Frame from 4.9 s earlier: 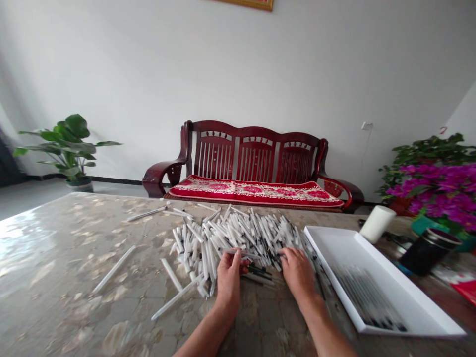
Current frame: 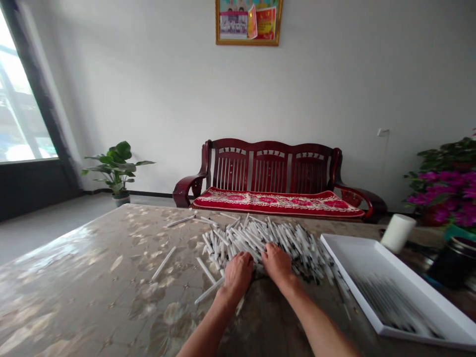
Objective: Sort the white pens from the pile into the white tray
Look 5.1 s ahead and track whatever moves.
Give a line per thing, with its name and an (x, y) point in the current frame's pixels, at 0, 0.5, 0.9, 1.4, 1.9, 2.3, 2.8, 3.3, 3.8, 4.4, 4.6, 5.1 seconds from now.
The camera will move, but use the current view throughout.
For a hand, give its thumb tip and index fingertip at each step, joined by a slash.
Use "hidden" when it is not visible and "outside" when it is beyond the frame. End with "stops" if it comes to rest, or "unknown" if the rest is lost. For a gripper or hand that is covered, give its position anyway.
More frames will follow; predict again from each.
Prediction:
white pen: hidden (252, 256) (254, 263) (258, 258) (260, 259) (265, 262) (256, 257) (260, 258) stops
left hand: (250, 261)/(254, 264) (256, 251)/(256, 255) (259, 255)/(257, 260) (252, 250)/(251, 257) (254, 249)/(252, 255) (267, 256)/(264, 260) (264, 254)/(261, 258) (267, 254)/(264, 258) stops
right hand: (266, 251)/(265, 251) (270, 269)/(265, 266) (281, 276)/(272, 279) (280, 266)/(275, 267) (279, 266)/(274, 267) (281, 265)/(274, 257) (303, 253)/(299, 250) (309, 279)/(306, 276) (307, 270)/(305, 272) (281, 265)/(278, 262) stops

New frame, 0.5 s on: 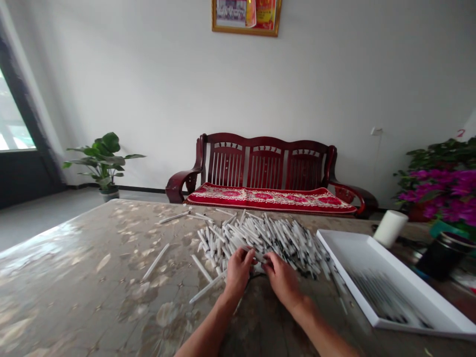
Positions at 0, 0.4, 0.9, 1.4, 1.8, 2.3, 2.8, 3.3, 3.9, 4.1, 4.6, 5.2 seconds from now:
white pen: (249, 253) (252, 259) (255, 254) (257, 255) (263, 259) (253, 254) (258, 255) (258, 255) (260, 255) stops
left hand: (254, 248)/(254, 252) (257, 252)/(254, 257) (250, 247)/(248, 253) (252, 246)/(249, 252) (265, 253)/(261, 257) (262, 251)/(259, 255) (265, 251)/(262, 255) stops
right hand: (267, 265)/(262, 263) (278, 272)/(269, 275) (277, 262)/(272, 263) (277, 262)/(271, 263) (279, 262)/(273, 254) (300, 249)/(297, 246) (306, 274)/(302, 272) (303, 265)/(302, 268) (278, 261)/(276, 258) (277, 260)/(276, 258) (276, 259)/(275, 256) (278, 254)/(276, 265)

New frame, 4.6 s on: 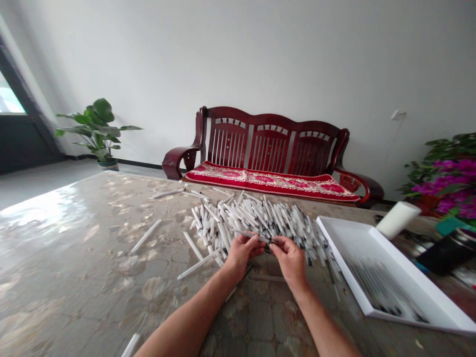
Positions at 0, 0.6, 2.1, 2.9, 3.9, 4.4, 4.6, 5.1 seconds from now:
white pen: (255, 237) (257, 239) (258, 239) (262, 245) (247, 225) stops
left hand: (261, 234)/(257, 237) (262, 236)/(258, 238) (264, 238)/(259, 239) (257, 233)/(265, 247) (248, 221)/(244, 224) stops
right hand: (271, 243)/(271, 240) (274, 238)/(270, 249) (273, 237)/(270, 250) (273, 240)/(272, 251) (277, 235)/(275, 233) (275, 234)/(272, 231) (275, 238)/(273, 235) (278, 237)/(275, 234)

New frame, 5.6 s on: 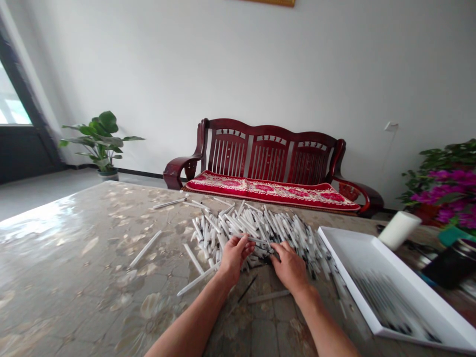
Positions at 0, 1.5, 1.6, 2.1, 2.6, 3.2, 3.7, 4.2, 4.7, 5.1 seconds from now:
white pen: (251, 240) (255, 241) (256, 243) (258, 242) (269, 241) (337, 247) (355, 273) hidden hidden hidden
translucent white pen barrel: (269, 297) (269, 297) (269, 297) (269, 297) (269, 297) (280, 292) (273, 277) (269, 267) (265, 265) (262, 267)
left hand: (250, 235)/(247, 237) (253, 236)/(250, 239) (255, 238)/(251, 240) (259, 241)/(254, 242) (270, 256)/(265, 247) (270, 295)/(278, 293) (264, 279)/(270, 277) (265, 273)/(266, 276) (262, 271)/(263, 274) (259, 267)/(260, 271)
right hand: (274, 255)/(270, 246) (275, 247)/(272, 246) (275, 247)/(271, 247) (270, 248)/(270, 251) (279, 239)/(281, 240) (339, 229)/(339, 236) (351, 268)/(357, 277) (301, 262)/(295, 260) (289, 259)/(286, 259) (268, 253)/(267, 251)

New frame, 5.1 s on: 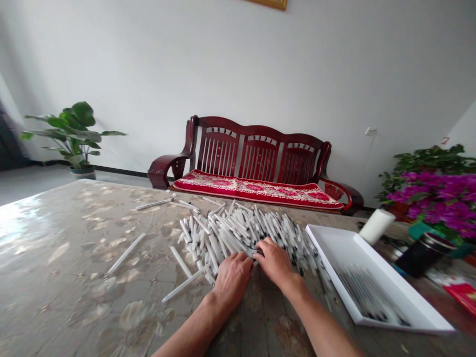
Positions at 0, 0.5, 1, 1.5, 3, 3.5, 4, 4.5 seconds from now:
white pen: hidden (245, 252) (246, 247) (233, 244) (244, 251) (225, 243) stops
translucent white pen barrel: (253, 266) (250, 269) (246, 274) stops
left hand: (249, 267)/(250, 271) (245, 268)/(245, 267) (244, 251)/(244, 250) (237, 238)/(236, 245) (256, 250)/(251, 254) (239, 239)/(235, 244) stops
right hand: (258, 253)/(257, 251) (248, 249)/(249, 248) (263, 249)/(259, 250) (266, 260)/(263, 261) (272, 247)/(262, 238) (268, 262)/(264, 261) (261, 272)/(254, 272) (269, 258)/(265, 260)

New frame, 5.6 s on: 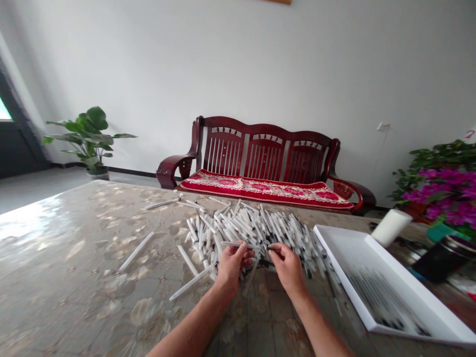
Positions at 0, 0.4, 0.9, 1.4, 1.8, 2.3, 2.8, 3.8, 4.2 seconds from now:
white pen: (237, 244) (242, 246) (244, 247) (249, 248) (251, 249) (253, 251) (253, 250) (245, 245) (240, 241)
left hand: (250, 241)/(244, 246) (252, 242)/(247, 246) (254, 244)/(248, 247) (257, 246)/(251, 249) (257, 246)/(251, 250) (258, 247)/(253, 251) (260, 248)/(254, 252) (257, 244)/(252, 249) (248, 239)/(243, 241)
right hand: (269, 250)/(267, 248) (265, 252)/(264, 248) (267, 251)/(264, 250) (268, 249)/(265, 258) (268, 250)/(266, 261) (270, 249)/(269, 266) (269, 248)/(270, 265) (270, 265)/(271, 265) (276, 257)/(272, 255)

